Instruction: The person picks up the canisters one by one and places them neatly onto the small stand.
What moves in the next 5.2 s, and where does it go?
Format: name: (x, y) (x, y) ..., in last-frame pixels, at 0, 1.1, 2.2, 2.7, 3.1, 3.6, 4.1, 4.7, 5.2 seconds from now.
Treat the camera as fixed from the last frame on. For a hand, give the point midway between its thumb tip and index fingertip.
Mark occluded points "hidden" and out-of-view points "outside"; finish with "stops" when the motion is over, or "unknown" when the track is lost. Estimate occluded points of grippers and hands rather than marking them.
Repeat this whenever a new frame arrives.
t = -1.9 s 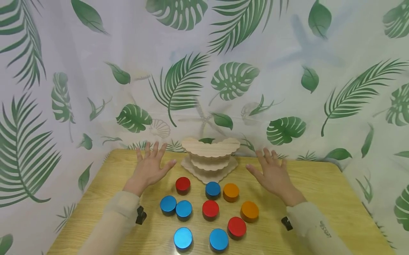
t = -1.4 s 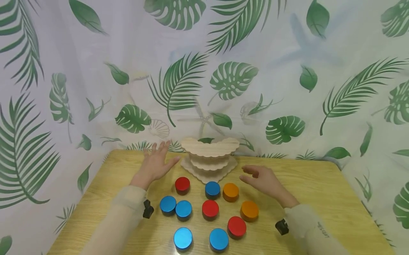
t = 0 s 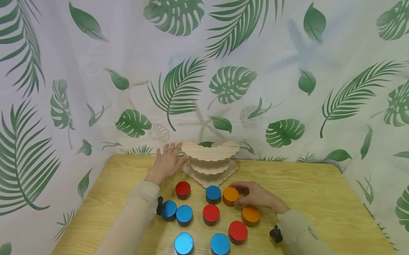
orange round canister: (231, 196) (221, 170) (207, 149) (200, 144) (196, 142) (191, 141) stops
right hand: (235, 188) (226, 166) (212, 148) (205, 142) (201, 140) (197, 141) (197, 140) (211, 144) (232, 160)

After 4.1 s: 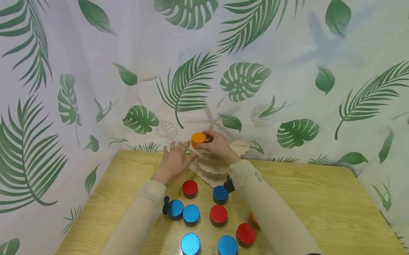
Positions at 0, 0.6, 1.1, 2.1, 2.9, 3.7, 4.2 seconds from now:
orange round canister: (253, 220) (253, 220) (253, 220) (253, 220) (260, 217) (261, 218) (258, 196)
right hand: (205, 139) (219, 143) (241, 160) (266, 201) (264, 207) (263, 209) (260, 190)

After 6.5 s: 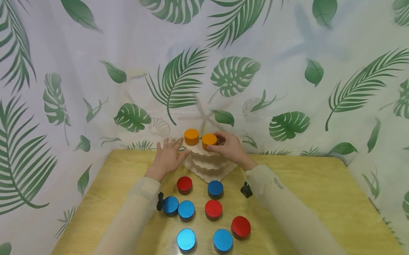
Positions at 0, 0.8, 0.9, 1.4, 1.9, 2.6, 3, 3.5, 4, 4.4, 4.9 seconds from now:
right hand: (214, 142) (212, 140) (213, 140) (224, 143) (237, 158) (248, 201) (248, 211) (248, 215) (247, 217) (246, 217) (246, 212)

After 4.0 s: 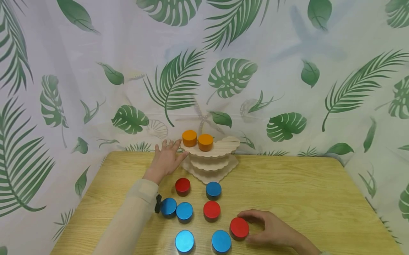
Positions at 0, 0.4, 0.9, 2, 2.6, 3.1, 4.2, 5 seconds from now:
red round canister: (239, 228) (239, 228) (240, 221) (238, 167) (232, 151) (227, 147) (218, 145) (219, 144)
right hand: (245, 217) (244, 218) (244, 213) (242, 164) (235, 150) (231, 146) (224, 144) (225, 142)

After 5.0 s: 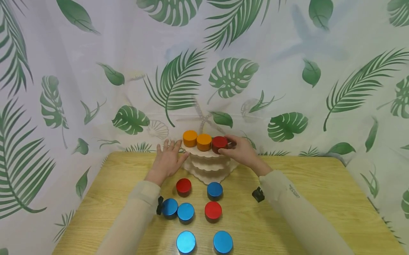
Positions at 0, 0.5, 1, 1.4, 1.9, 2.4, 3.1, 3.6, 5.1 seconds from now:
blue round canister: (215, 191) (215, 191) (215, 191) (215, 191) (215, 191) (214, 192) (216, 190) (220, 187) (237, 155)
right hand: (226, 143) (233, 146) (236, 163) (230, 175) (223, 183) (222, 184) (222, 185) (226, 182) (241, 153)

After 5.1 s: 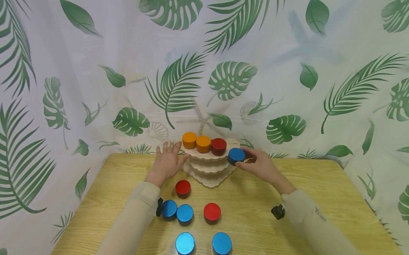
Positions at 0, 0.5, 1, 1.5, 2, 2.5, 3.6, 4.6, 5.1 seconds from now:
blue round canister: (236, 157) (237, 149) (235, 145) (234, 143) stops
right hand: (240, 154) (240, 147) (239, 144) (237, 142) (236, 142) (236, 142) (238, 172) (224, 204) (220, 204)

